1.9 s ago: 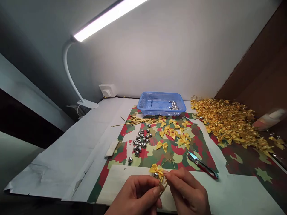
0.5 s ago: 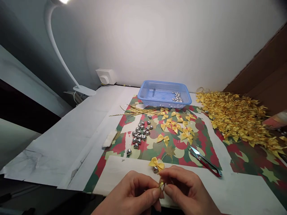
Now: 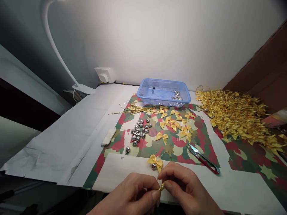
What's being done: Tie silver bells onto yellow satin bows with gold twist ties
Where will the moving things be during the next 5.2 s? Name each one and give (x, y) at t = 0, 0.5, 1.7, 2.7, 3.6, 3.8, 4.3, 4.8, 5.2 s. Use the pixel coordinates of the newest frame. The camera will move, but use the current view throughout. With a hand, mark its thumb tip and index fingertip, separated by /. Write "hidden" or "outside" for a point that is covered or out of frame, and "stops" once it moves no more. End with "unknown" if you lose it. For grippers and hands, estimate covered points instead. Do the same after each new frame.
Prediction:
yellow satin bow with silver bell: (155, 162) (155, 162) (155, 162) (155, 162) (156, 167) (156, 168) (157, 170) (160, 172) (163, 171)
gold twist tie: (161, 187) (161, 190) (157, 188) (157, 187) (155, 184) (154, 177) (157, 176) (161, 176) hidden
right hand: (165, 184)/(159, 185) (163, 186)/(163, 193) (161, 187)/(163, 195) (160, 185)/(162, 194) (162, 182)/(164, 191) (162, 176)/(163, 186) (168, 176)/(161, 185) (171, 177)/(163, 181) (171, 177)/(163, 182)

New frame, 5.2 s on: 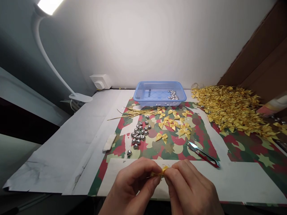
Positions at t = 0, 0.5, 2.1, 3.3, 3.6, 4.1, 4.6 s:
yellow satin bow with silver bell: (165, 170) (166, 170) (163, 172) (165, 177) (164, 179) stops
gold twist tie: hidden hidden (164, 173) (165, 176) (164, 178) (160, 182) (160, 180)
left hand: (161, 175)/(163, 176) (161, 176)/(166, 182) (161, 172)/(156, 166) (164, 178)/(160, 175) (163, 180)/(158, 177) (162, 181)/(157, 180) (163, 178)/(158, 178)
right hand: (172, 175)/(165, 181) (172, 174)/(168, 186) (174, 183)/(168, 184) (172, 177)/(168, 184) (174, 179)/(169, 186) (168, 180)/(166, 186) (175, 178)/(172, 167)

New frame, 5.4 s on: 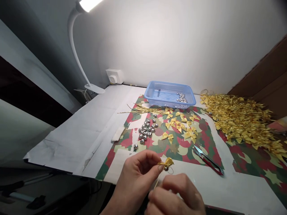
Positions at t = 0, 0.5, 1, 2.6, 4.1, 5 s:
yellow satin bow with silver bell: (167, 164) (163, 158) (168, 165) (166, 166) (166, 168) (167, 170)
gold twist tie: (161, 168) (162, 178) (165, 167) (165, 169) (164, 170) (165, 171)
left hand: (166, 165)/(161, 166) (163, 159)/(157, 162) (168, 165)/(161, 166) (165, 165)/(158, 169) (168, 168)/(158, 171) (169, 170)/(160, 172)

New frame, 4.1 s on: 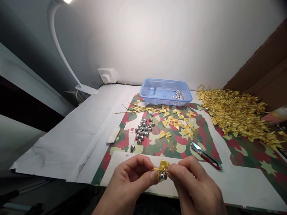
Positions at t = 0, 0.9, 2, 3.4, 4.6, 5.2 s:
left hand: (165, 169)/(155, 173) (166, 171)/(157, 174) (164, 171)/(155, 174) (160, 167)/(153, 174) stops
right hand: (174, 172)/(168, 177) (173, 172)/(168, 177) (168, 173)/(164, 179) (171, 172)/(165, 172) (178, 169)/(169, 171) (176, 170)/(168, 173)

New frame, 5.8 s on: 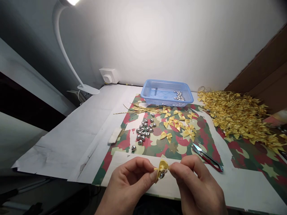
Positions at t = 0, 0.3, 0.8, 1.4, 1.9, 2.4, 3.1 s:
gold twist tie: (162, 170) (162, 170) (161, 170) (162, 177) (160, 172) stops
left hand: (163, 168)/(154, 173) (162, 169)/(154, 173) (161, 169)/(154, 172) (160, 170)/(156, 174) (159, 169)/(154, 174) (158, 170)/(155, 177) (160, 173)/(158, 178)
right hand: (179, 171)/(171, 173) (178, 171)/(170, 174) (178, 171)/(171, 174) (169, 172)/(168, 185) (178, 169)/(171, 175) (174, 171)/(169, 179) (169, 168)/(167, 181)

